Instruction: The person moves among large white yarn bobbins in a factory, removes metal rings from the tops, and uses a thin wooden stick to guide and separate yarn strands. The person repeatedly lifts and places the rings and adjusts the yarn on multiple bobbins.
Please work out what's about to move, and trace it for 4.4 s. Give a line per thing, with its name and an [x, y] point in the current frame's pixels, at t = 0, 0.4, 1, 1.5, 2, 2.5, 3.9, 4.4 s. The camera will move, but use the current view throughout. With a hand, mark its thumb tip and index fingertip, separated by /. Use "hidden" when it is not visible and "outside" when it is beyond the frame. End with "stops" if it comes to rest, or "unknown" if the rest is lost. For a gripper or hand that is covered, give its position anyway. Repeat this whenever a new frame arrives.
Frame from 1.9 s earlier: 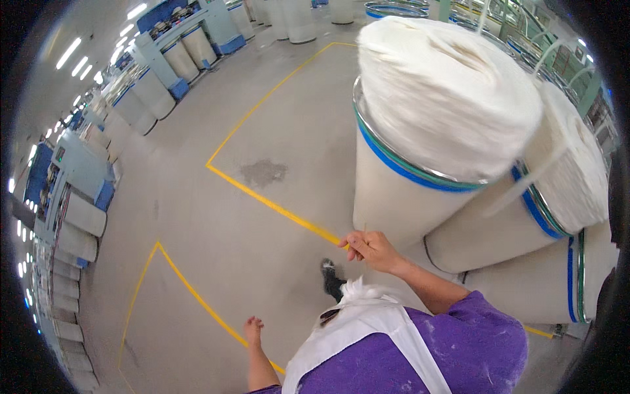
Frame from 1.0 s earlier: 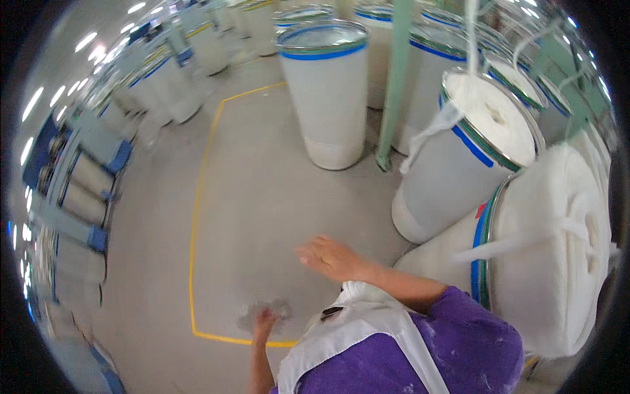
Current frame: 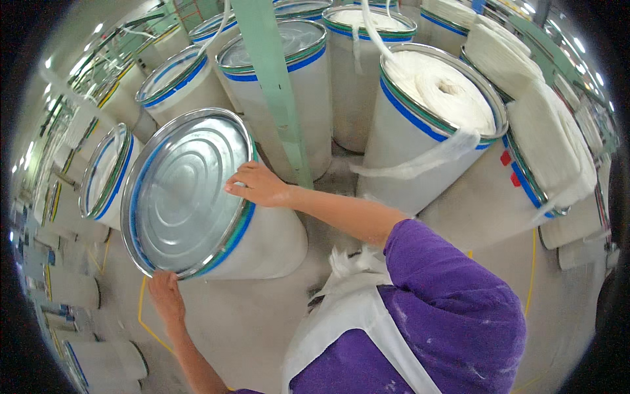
thin wooden stick: hidden [225, 316] [190, 313] [148, 277] [139, 288] hidden [191, 266] [300, 264]
empty white can with blue band and metal rim: [212, 202] [175, 220] [126, 274] [107, 278] [109, 317] [121, 335] [131, 351] [131, 351]
empty white can with blue band and metal rim: [293, 100] [293, 100] [290, 100] [278, 112] [261, 118] [220, 161] [226, 201] [223, 247]
left hand: [173, 276]/[171, 276] [217, 301]/[209, 296] [182, 309]/[177, 305] [146, 278]/[143, 281] [138, 295]/[135, 297] [149, 360]/[156, 367] [187, 269]/[193, 281] [283, 266]/[283, 279]
right hand: [229, 192]/[231, 188] [232, 175]/[218, 169] [249, 72]/[259, 68] [216, 76]/[219, 72] [224, 100]/[217, 86] [231, 154]/[220, 150] [300, 185]/[284, 190] [241, 157]/[233, 164]

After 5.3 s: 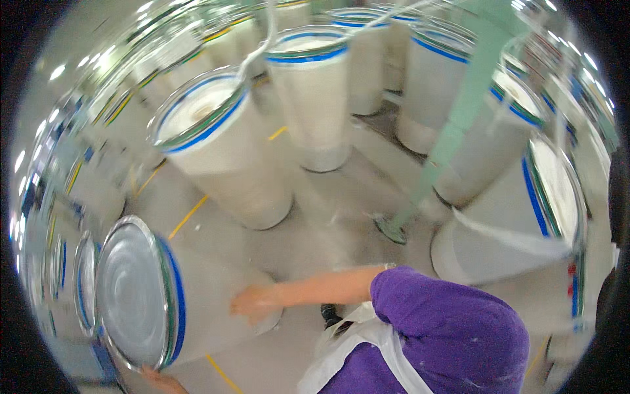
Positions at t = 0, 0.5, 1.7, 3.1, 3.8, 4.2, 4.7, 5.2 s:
thin wooden stick: hidden hidden [570, 276] [540, 234] [553, 170] [604, 150] hidden hidden
partly filled white yarn can with blue band: [512, 222] [512, 222] [549, 216] [514, 240] [525, 147] stops
left hand: [157, 360]/[153, 356] [366, 302]/[367, 299] [531, 206]/[536, 192] [453, 345]/[426, 348] [468, 232]/[460, 232] [530, 122]/[532, 119] [537, 124]/[535, 122] [539, 124]/[538, 121]
right hand: [251, 323]/[231, 309] [371, 299]/[371, 285] [575, 267]/[571, 264] [543, 232]/[530, 232] [551, 158]/[544, 161] [601, 146]/[597, 147] unknown

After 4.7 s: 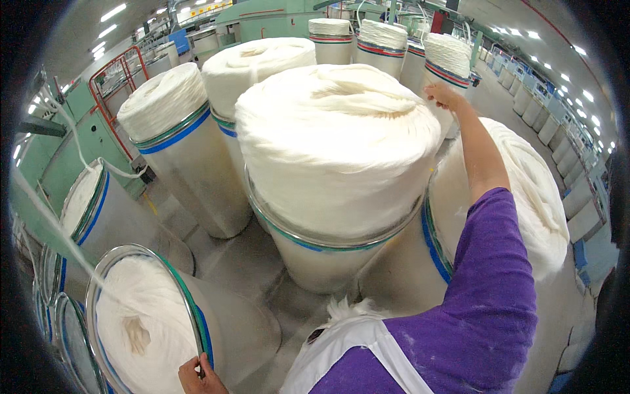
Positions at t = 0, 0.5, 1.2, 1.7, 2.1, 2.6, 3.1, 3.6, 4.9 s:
thin wooden stick: [436, 98] [465, 80] hidden hidden [313, 321] [300, 339] [301, 344] [297, 348] outside
long white yarn strand: hidden [429, 82] [227, 239] [282, 284] [317, 301] [306, 312] [307, 320] [308, 326] [302, 324]
left hand: [201, 356]/[197, 361] [201, 356]/[197, 359] [292, 323]/[267, 287] [299, 331]/[303, 322] [257, 393]/[251, 392] outside/[254, 393] [287, 382]/[280, 368] [292, 382]/[278, 365] [278, 385]/[267, 371]
right hand: [422, 90]/[424, 92] [439, 59]/[430, 72] [202, 148]/[182, 140] [296, 258]/[273, 238] [322, 342]/[330, 327] [304, 356]/[315, 353] [290, 360]/[293, 359] [300, 377]/[281, 359] outside

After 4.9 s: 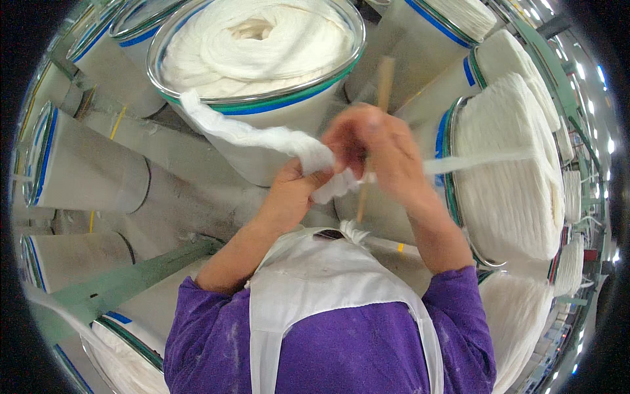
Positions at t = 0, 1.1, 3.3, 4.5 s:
thin wooden stick: [375, 138] [315, 133] [350, 229] [403, 379]
heaped full yarn can with red tags: [507, 315] [507, 315] [507, 315] [451, 377]
long white yarn strand: [433, 165] [413, 181] [410, 187] [410, 187]
short white yarn tail: [261, 138] [251, 141] [264, 303] [264, 303]
left hand: [326, 168]/[332, 154] [332, 206]/[336, 201] [258, 200]/[263, 197] [398, 372]/[407, 366]
right hand: [368, 115]/[334, 147] [317, 177]/[313, 160] [354, 243]/[354, 237] [399, 385]/[408, 379]

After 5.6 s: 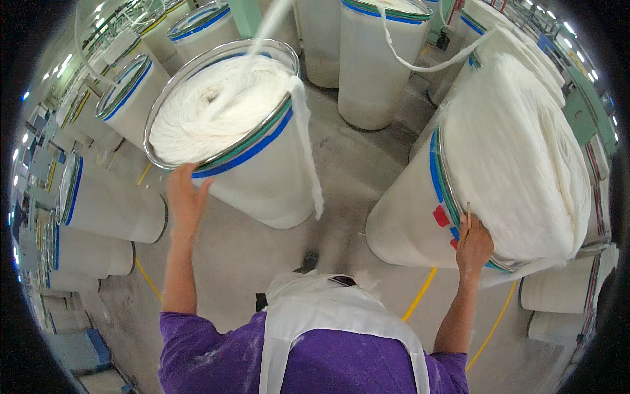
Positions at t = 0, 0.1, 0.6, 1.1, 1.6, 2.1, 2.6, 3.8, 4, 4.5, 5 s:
thin wooden stick: [469, 221] [469, 220] [466, 224] [468, 223] [472, 221] [468, 221] [462, 221] [394, 234] [381, 236] hidden hidden
partly filled white yarn can with blue band: [241, 133] [239, 130] [239, 125] [247, 146] [241, 167] [301, 127] [331, 112] [339, 107] stops
heaped full yarn can with red tags: [482, 177] [482, 177] [489, 176] [487, 174] [484, 178] [485, 174] [489, 194] stops
long white yarn strand: [533, 264] [533, 264] [533, 264] [533, 264] [533, 264] [533, 264] [533, 264] [499, 246] [453, 209] [464, 185] [457, 170]
short white yarn tail: [308, 148] [308, 148] [308, 148] [308, 148] [308, 148] [308, 148] [308, 148] [411, 161] [430, 180] [424, 162] [407, 149]
left hand: [211, 179]/[198, 165] [197, 175]/[183, 164] [227, 167]/[215, 167] [339, 190]/[333, 167] [308, 270]/[308, 245] [297, 187]/[290, 178] [248, 120]/[249, 108] [384, 171]/[403, 183] [397, 197]/[425, 217] [432, 179]/[434, 195] [419, 162]/[426, 178]
right hand: [465, 217]/[469, 220] [466, 217]/[469, 219] [464, 219]/[468, 222] [466, 217]/[471, 220] [468, 218]/[474, 219] [468, 217]/[472, 217] [459, 219]/[463, 223] [468, 281]/[471, 272] [384, 249]/[390, 242] [382, 231]/[386, 223] [387, 270]/[387, 269]

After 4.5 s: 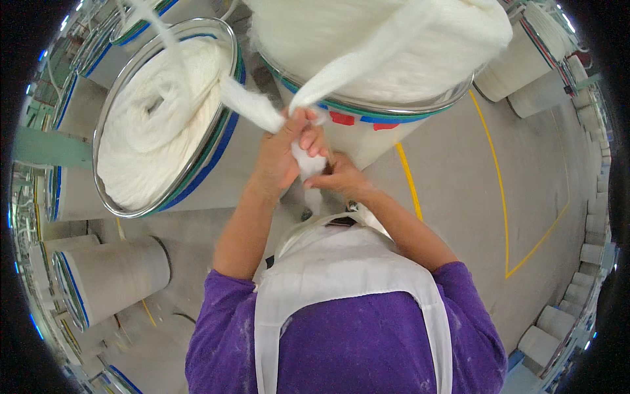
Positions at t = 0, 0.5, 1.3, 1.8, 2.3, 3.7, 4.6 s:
thin wooden stick: hidden hidden [380, 186] [348, 161] [351, 157] [308, 84] [322, 90]
long white yarn strand: [340, 71] [322, 64] [363, 95] [393, 94] [380, 104] [399, 80] [396, 69]
short white yarn tail: [261, 113] [245, 113] [262, 144] [259, 147] [264, 131] [265, 115] [266, 125]
left hand: [292, 110]/[311, 118] [270, 107]/[290, 111] [277, 174]/[288, 165] [284, 185]/[291, 181] [307, 160]/[319, 152] [338, 157]/[342, 136] [351, 174]/[353, 164]
right hand: [309, 183]/[308, 170] [353, 197]/[353, 193] [390, 206]/[385, 192] [358, 159]/[360, 156] [321, 168]/[324, 152] [278, 67]/[272, 105] [318, 137]/[316, 126]

